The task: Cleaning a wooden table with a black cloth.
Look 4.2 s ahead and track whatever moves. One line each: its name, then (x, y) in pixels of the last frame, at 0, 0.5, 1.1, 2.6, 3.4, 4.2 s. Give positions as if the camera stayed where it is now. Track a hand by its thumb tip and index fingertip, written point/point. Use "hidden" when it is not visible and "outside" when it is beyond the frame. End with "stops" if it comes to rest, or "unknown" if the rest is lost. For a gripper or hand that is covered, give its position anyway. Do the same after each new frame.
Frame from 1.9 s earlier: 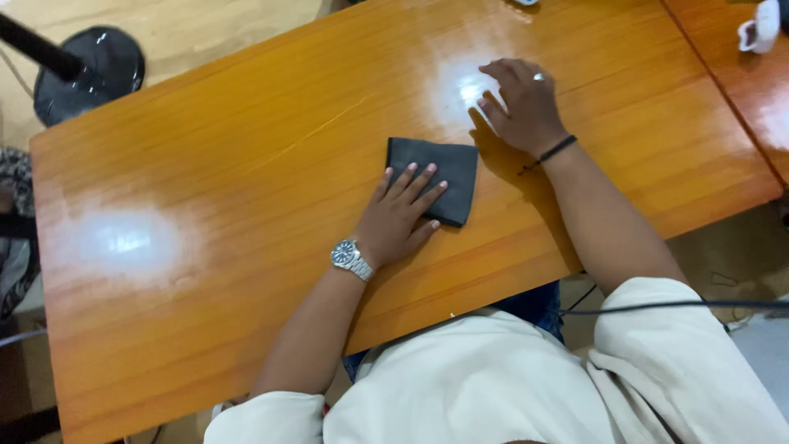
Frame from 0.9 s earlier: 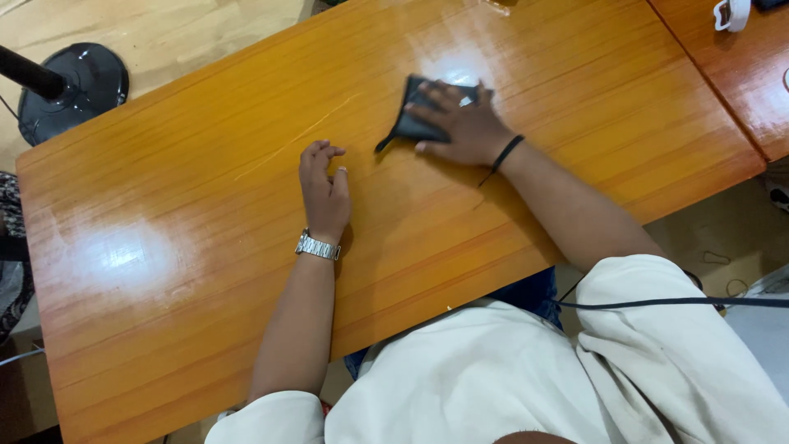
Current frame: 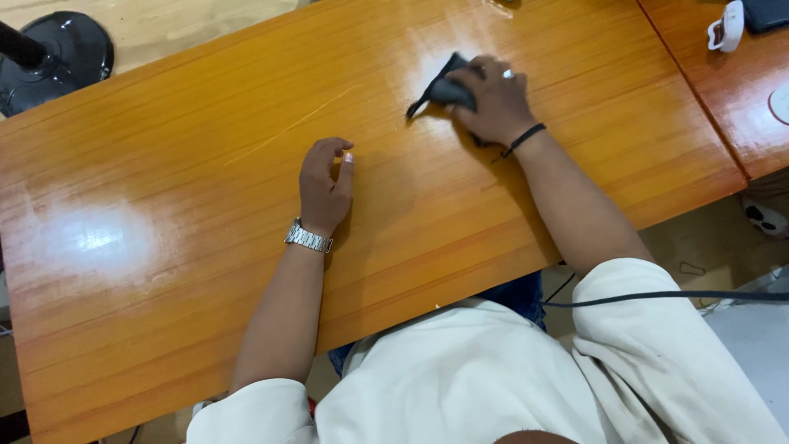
black cloth: (462, 92) (400, 163) (477, 93) (431, 127) (442, 109) (455, 114)
left hand: (348, 156)/(349, 148) (360, 157)/(362, 149) (363, 159)/(365, 152) (370, 159)/(372, 155) stops
right hand: (451, 119)/(445, 83) (409, 181)/(392, 156) (470, 98)/(487, 86) (433, 158)/(417, 125) (454, 131)/(446, 104) (452, 147)/(446, 123)

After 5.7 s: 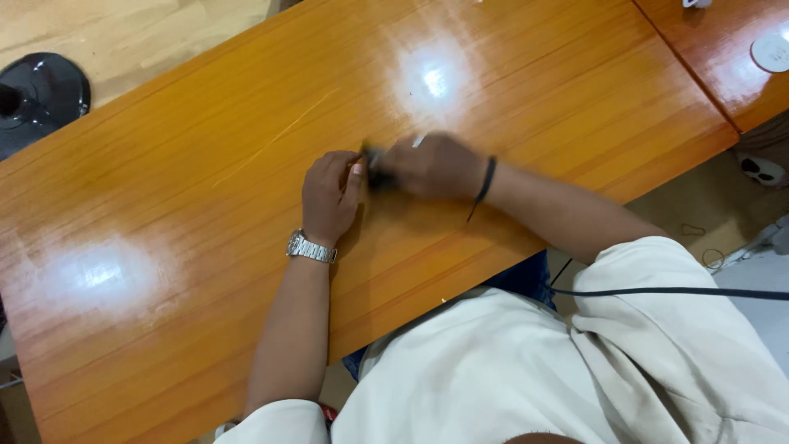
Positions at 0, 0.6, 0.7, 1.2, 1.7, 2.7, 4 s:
black cloth: (383, 169) (467, 57) (422, 91) (417, 94) (380, 178) (380, 150) (366, 196)
left hand: (358, 165)/(357, 158) (338, 155)/(342, 154) (339, 155)/(343, 154) (349, 159)/(351, 157) (353, 160)/(353, 155) (342, 164)/(346, 158) (343, 148)/(344, 144)
right hand: (396, 176)/(384, 160) (461, 82)/(465, 55) (424, 124)/(415, 96) (427, 112)/(413, 95) (404, 185)/(378, 174) (403, 166)/(375, 159) (389, 203)/(365, 192)

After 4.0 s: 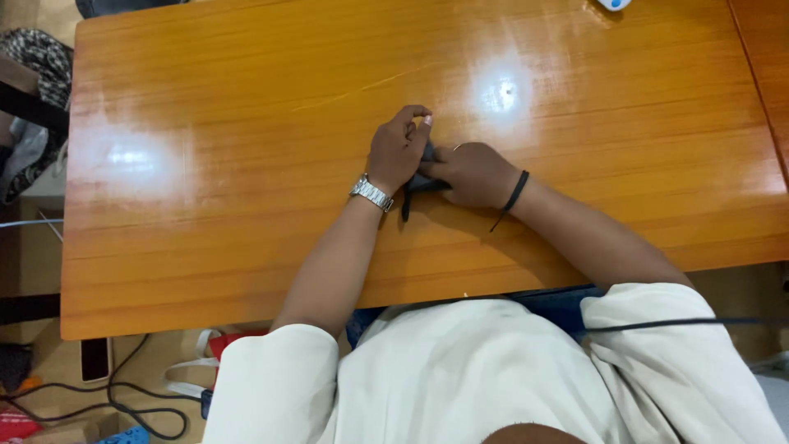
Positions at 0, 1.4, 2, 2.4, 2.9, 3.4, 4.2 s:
black cloth: (428, 173) (489, 97) (490, 97) (490, 97) (411, 209) (463, 120) (451, 134)
left hand: (428, 120)/(428, 117) (432, 122)/(431, 117) (434, 127)/(432, 121) (433, 128)/(431, 122) (364, 91)/(374, 100) (378, 96)/(381, 101) (389, 101)/(387, 105)
right hand: (447, 188)/(428, 169) (495, 116)/(485, 90) (494, 119)/(484, 93) (495, 118)/(484, 93) (434, 227)/(400, 218) (468, 146)/(452, 126) (462, 157)/(442, 138)

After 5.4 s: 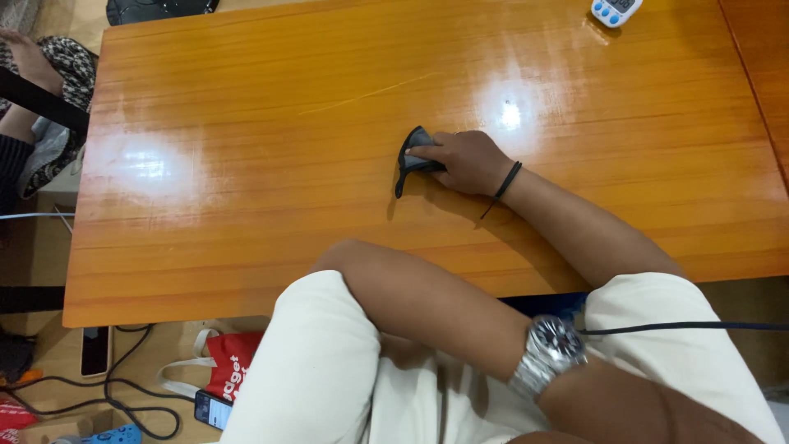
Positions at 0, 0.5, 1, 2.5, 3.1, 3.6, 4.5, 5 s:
black cloth: (419, 152) (451, 57) hidden (386, 244) (388, 239) (478, 103) (387, 243) (458, 121)
left hand: (529, 316)/(549, 312) (632, 351)/(659, 343) (415, 129)/(432, 137) (396, 108)/(397, 135) stops
right hand: (434, 173)/(412, 152) (460, 75)/(446, 66) (420, 181)/(407, 174) (412, 257)/(377, 251) (416, 239)/(385, 235) (464, 125)/(472, 115) (418, 244)/(392, 237) (445, 146)/(446, 128)

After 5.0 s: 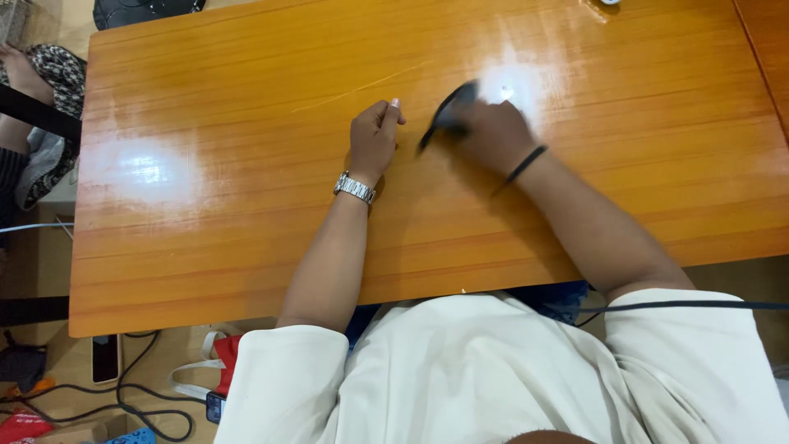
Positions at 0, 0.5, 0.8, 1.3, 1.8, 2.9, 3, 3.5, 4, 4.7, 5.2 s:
black cloth: (457, 111) (464, 102) (424, 148) (487, 84) (414, 169) (431, 138) (400, 199) (476, 94) (421, 158) (420, 155) (394, 216)
right hand: (445, 137)/(445, 118) (472, 127)/(455, 108) (439, 176)/(425, 162) (482, 106)/(474, 87) (437, 189)/(407, 176) (452, 161)/(429, 142) (426, 214)/(399, 207) (480, 115)/(469, 92) (438, 180)/(417, 170) (438, 177)/(415, 166) (418, 228)/(387, 216)

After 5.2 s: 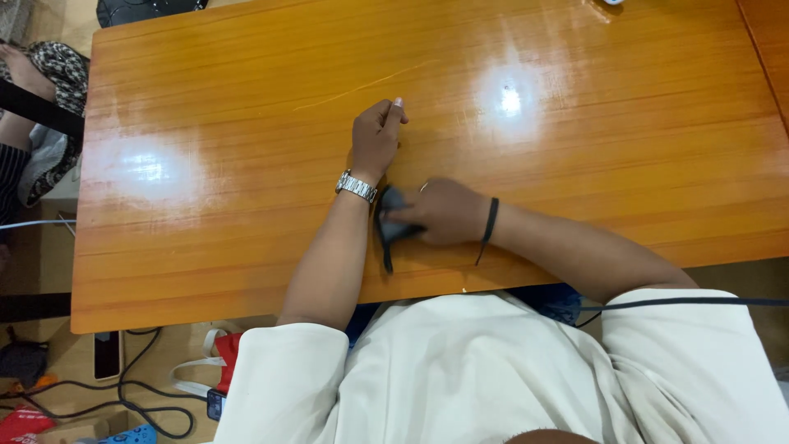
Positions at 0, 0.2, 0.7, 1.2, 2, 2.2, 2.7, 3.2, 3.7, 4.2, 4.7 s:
black cloth: (396, 216) (417, 163) (397, 222) (451, 119) (403, 198) (398, 213) (403, 189) (482, 90) (405, 198) (398, 208) (474, 101)
right hand: (420, 228)/(389, 216) (439, 181)/(413, 171) (426, 227)/(388, 219) (463, 145)/(446, 122) (427, 215)/(399, 205) (425, 225)/(393, 221) (428, 207)/(404, 199) (485, 112)/(476, 91) (430, 207)/(403, 204) (421, 221)/(393, 215) (469, 125)/(470, 110)

